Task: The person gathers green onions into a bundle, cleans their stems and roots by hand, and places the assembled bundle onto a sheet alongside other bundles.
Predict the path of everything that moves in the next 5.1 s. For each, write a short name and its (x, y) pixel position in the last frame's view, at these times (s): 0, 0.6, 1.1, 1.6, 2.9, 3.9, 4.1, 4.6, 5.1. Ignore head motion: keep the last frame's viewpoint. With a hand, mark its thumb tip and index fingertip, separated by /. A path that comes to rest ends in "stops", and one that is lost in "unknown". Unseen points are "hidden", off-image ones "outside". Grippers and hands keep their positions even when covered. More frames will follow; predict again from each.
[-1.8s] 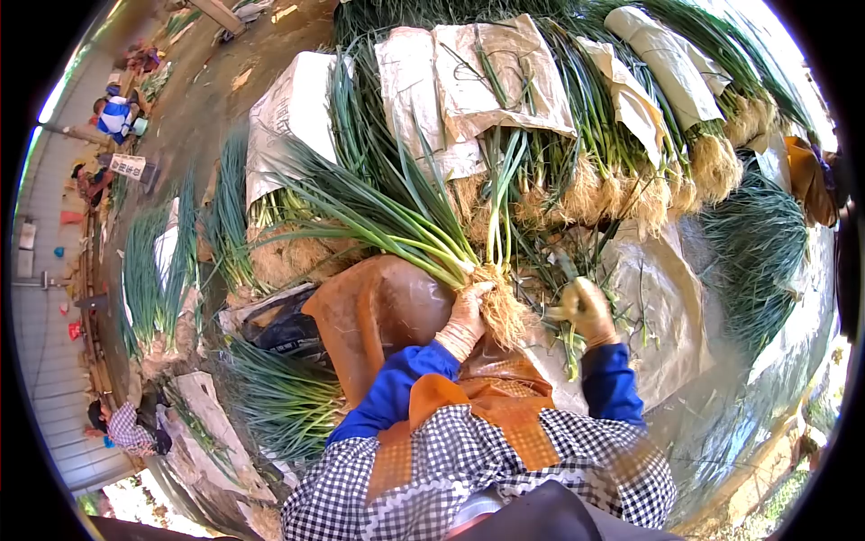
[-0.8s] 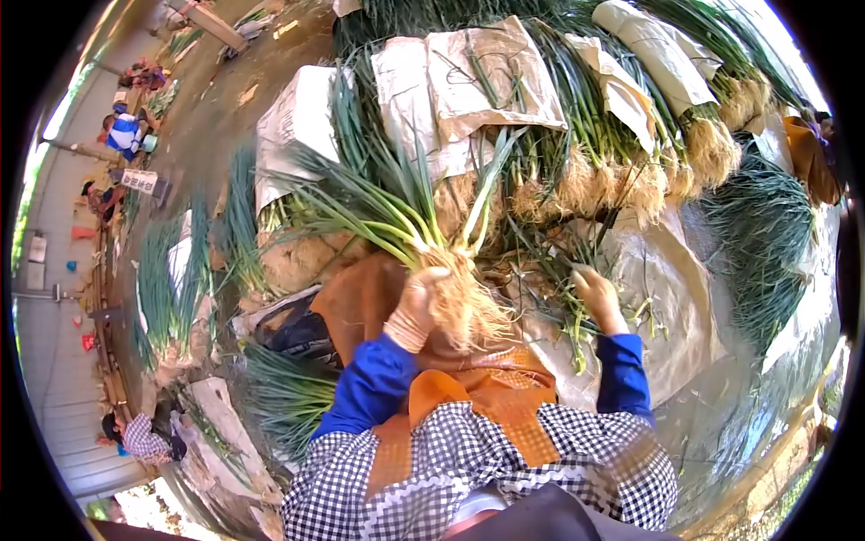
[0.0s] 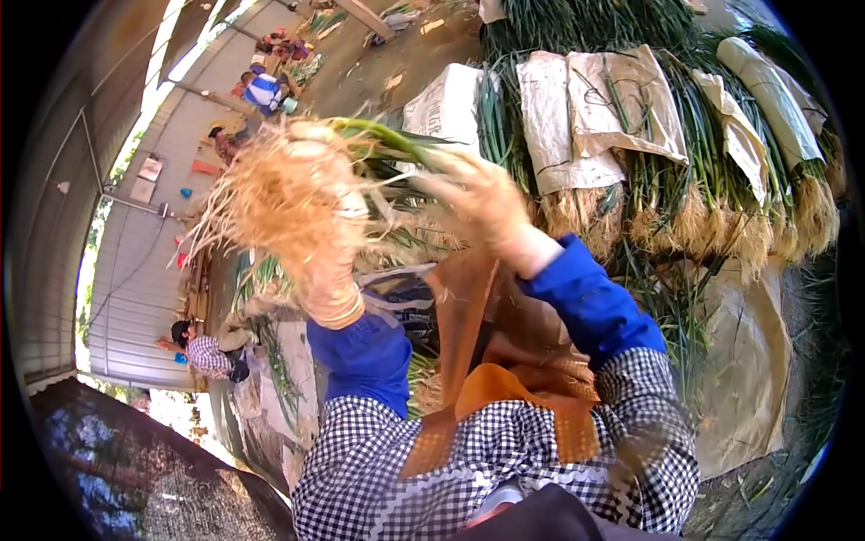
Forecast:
large bundle of green onions: (324, 176) (228, 263) (275, 353) (386, 377) (385, 345) stops
left hand: (260, 171)/(284, 135) (188, 261)/(188, 241) (285, 354)/(284, 336) (433, 407)/(430, 394) (625, 275)/(633, 275) (620, 285)/(618, 274) (615, 281)/(618, 275) (621, 284)/(625, 288) (617, 268)/(629, 280)
right hand: (439, 197)/(428, 179) (427, 219)/(422, 216) (519, 171)/(521, 169) (664, 290)/(670, 287) (637, 256)/(630, 256) (632, 281)/(636, 298) (660, 328)/(663, 340) (640, 245)/(644, 259) (664, 270)/(662, 280)

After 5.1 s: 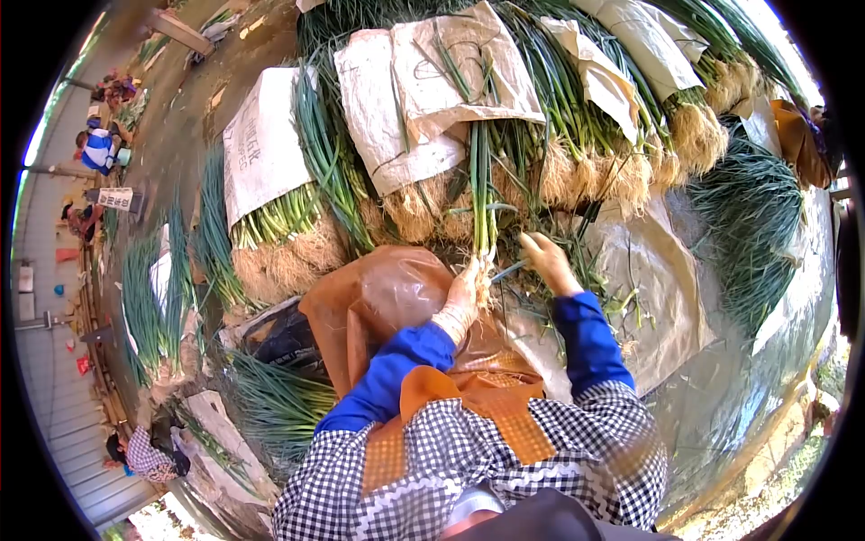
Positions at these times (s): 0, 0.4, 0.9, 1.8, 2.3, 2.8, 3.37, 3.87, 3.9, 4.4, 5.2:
left hand: (475, 254)/(491, 260) (461, 257)/(476, 264) (463, 257)/(486, 268) (471, 262)/(469, 255) (469, 260)/(474, 257) (469, 254)/(479, 260) (464, 254)/(477, 260) (463, 256)/(465, 254) (464, 257)/(465, 254) (461, 255)/(482, 260) (468, 254)/(478, 255)
right hand: (526, 241)/(527, 249) (487, 266)/(497, 276) (492, 205)/(479, 217) (488, 277)/(488, 276) (476, 222)/(487, 228) (511, 234)/(504, 239) (484, 275)/(485, 271) (475, 266)/(486, 275) (474, 271)/(486, 282) (477, 223)/(478, 236) (533, 287)/(530, 278)

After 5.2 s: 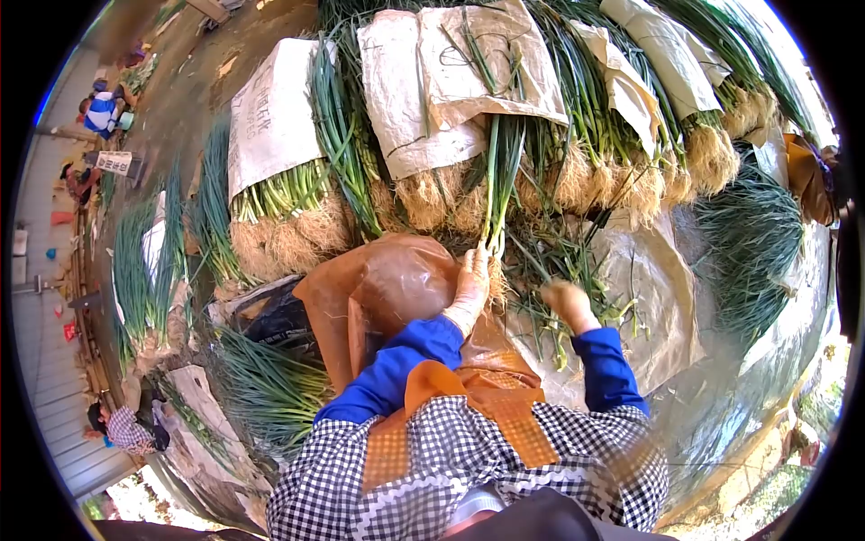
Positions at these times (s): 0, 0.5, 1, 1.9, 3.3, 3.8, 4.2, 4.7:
left hand: (482, 247)/(491, 250) (477, 251)/(493, 255) (490, 254)/(496, 256) (503, 258)/(495, 254) (507, 264)/(495, 263) (494, 263)/(492, 253) (491, 261)/(490, 251) (499, 258)/(509, 259)
right hand: (541, 287)/(539, 278) (489, 252)/(492, 255) (499, 245)/(494, 242) (539, 246)/(541, 235) (516, 257)/(523, 258) (510, 254)/(516, 259) (515, 275)/(508, 278) (542, 215)/(537, 214)

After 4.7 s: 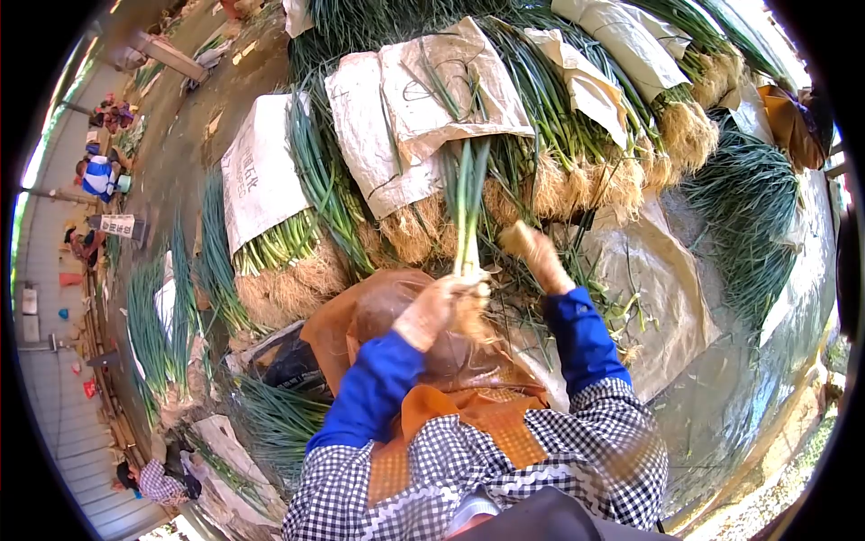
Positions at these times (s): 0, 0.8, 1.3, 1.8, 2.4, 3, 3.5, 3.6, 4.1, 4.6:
small bunch of green onions: (468, 233) (283, 248) (252, 244) (241, 253) (315, 244) (387, 229) (441, 246) (442, 250) (457, 244) (458, 245)
folded beige woven sack: (430, 108) (408, 106) (413, 38) outside (678, 329) (631, 322) stops
left hand: (472, 281)/(483, 280) (285, 256)/(290, 250) (274, 245)/(279, 237) (267, 250)/(272, 243) (358, 254)/(362, 245) (472, 260)/(472, 254) (498, 282)/(495, 275) (501, 286)/(497, 277) (493, 282)/(492, 272) (501, 285)/(500, 279)
right hand: (517, 231)/(515, 230) (476, 100)/(479, 97) outside outside/(704, 4) (711, 257)/(712, 260) (515, 198)/(516, 198) (495, 295)/(497, 301) (511, 293)/(519, 296) (523, 296)/(529, 295) (512, 247)/(515, 258)

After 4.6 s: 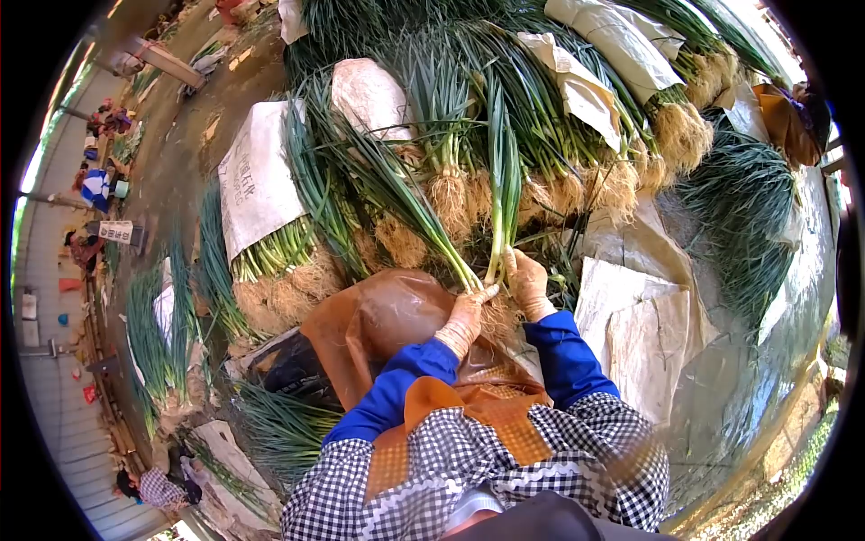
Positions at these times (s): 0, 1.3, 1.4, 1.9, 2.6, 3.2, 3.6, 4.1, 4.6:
small bunch of green onions: (453, 250) (459, 249) (459, 252) (462, 250) (375, 221) (414, 249) (413, 255) (426, 262) (424, 257)
left hand: (496, 289)/(495, 283) (471, 276)/(480, 274) (473, 276)/(481, 275) (487, 286)/(479, 284) (401, 272)/(401, 249) (474, 275)/(482, 266) (488, 285)/(491, 278) (497, 298)/(496, 287) (481, 292)/(481, 282)
right hand: (506, 251)/(510, 262) (492, 271)/(491, 282) (520, 293)/(527, 300) (486, 265)/(498, 277) (472, 182)/(479, 182) (495, 268)/(489, 269) (533, 280)/(529, 276) (513, 262)/(532, 256) (564, 278)/(569, 282)

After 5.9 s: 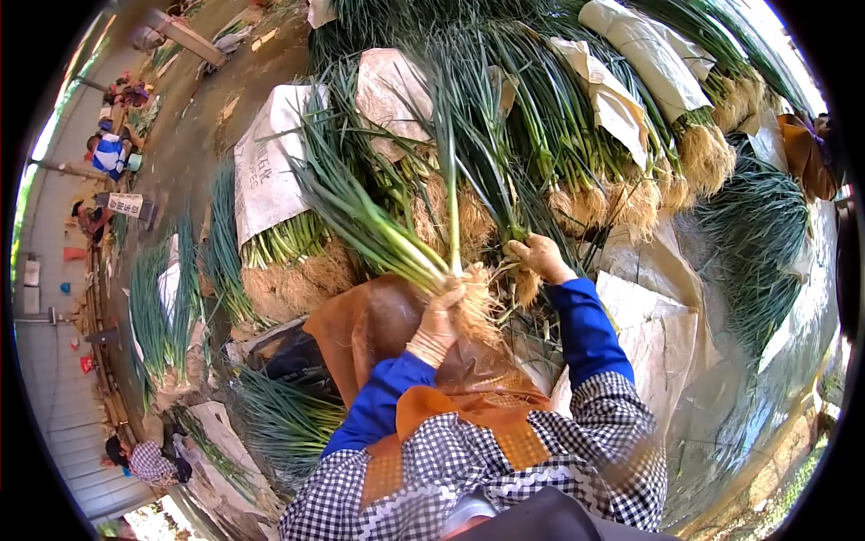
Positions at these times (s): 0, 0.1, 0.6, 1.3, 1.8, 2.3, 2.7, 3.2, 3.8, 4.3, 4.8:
small bunch of green onions: (416, 250) (445, 261) (447, 260) (441, 262) (439, 259) (447, 253) (450, 257) (450, 256) (448, 255) (455, 256) (442, 254)
left hand: (465, 291)/(471, 280) (492, 301)/(496, 291) (481, 301)/(496, 290) (477, 300)/(482, 292) (471, 298)/(480, 290) (467, 296)/(487, 290) (471, 298)/(483, 291) (477, 298)/(486, 286) (472, 291)/(482, 281) (482, 298)/(490, 287) (464, 307)/(480, 287)
right hand: (512, 244)/(517, 244) (515, 247)/(513, 254) (545, 306)/(556, 303) (530, 288)/(528, 303) (489, 281)/(501, 287) (497, 243)/(474, 246) (500, 247)/(487, 248) (512, 263)/(513, 258) (510, 299)/(509, 308) (502, 242)/(495, 249) (523, 228)/(517, 232)

